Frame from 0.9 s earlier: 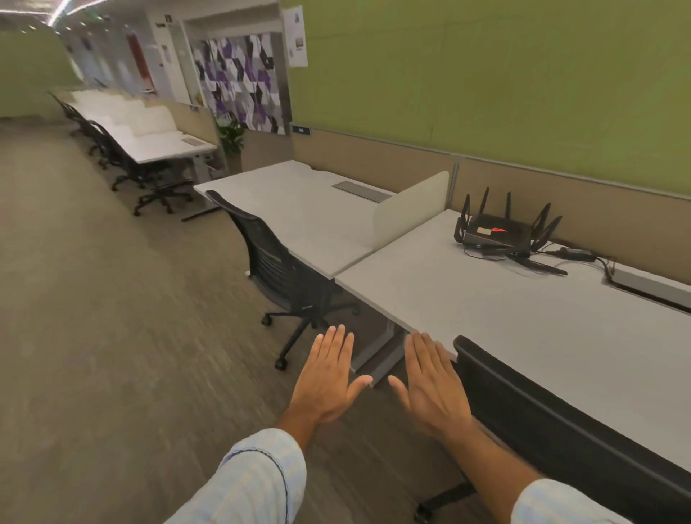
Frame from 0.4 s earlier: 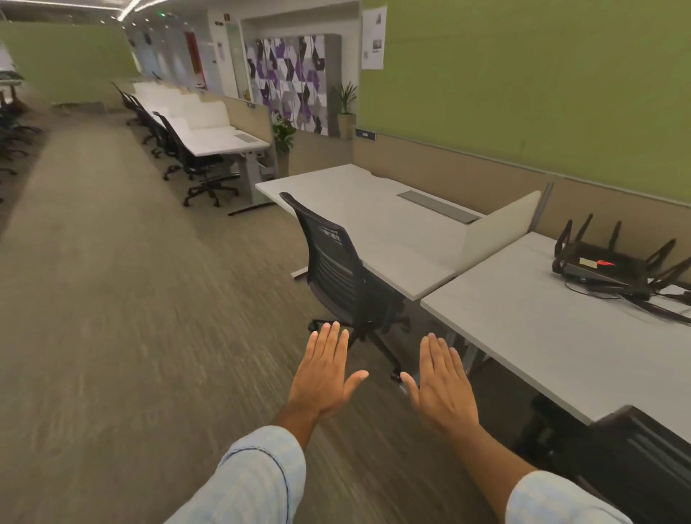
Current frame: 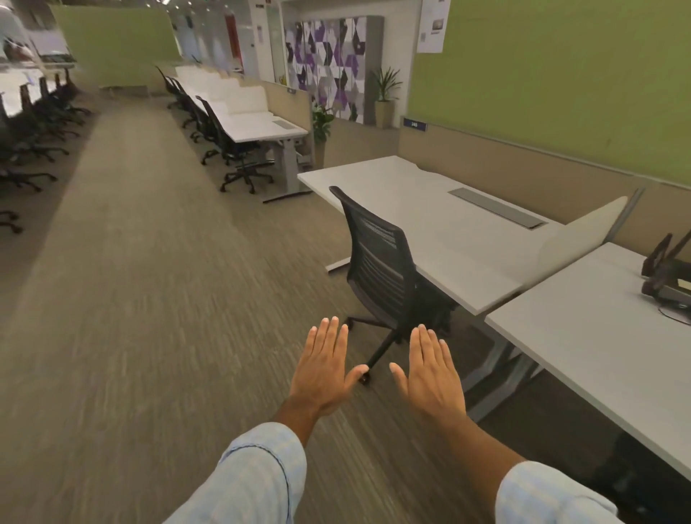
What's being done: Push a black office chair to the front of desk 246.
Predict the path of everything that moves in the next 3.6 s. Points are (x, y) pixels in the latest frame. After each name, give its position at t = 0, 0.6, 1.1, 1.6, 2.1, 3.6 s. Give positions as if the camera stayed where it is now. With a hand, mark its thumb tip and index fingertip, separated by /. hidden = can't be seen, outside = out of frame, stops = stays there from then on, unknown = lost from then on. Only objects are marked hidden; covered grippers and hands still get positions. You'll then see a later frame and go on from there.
black mesh-back office chair: (383, 265) (383, 265) (383, 265) (383, 265) (371, 273) (357, 261)
left hand: (364, 364)/(340, 329) (340, 272)/(325, 252) (353, 217)/(346, 204) (354, 196)/(359, 192) (342, 195)/(334, 201) (333, 182)/(325, 189)
right hand: (390, 359)/(414, 328) (361, 267)/(382, 250) (368, 219)/(389, 206) (374, 208)/(395, 209) (368, 212)/(383, 213) (353, 197)/(368, 201)

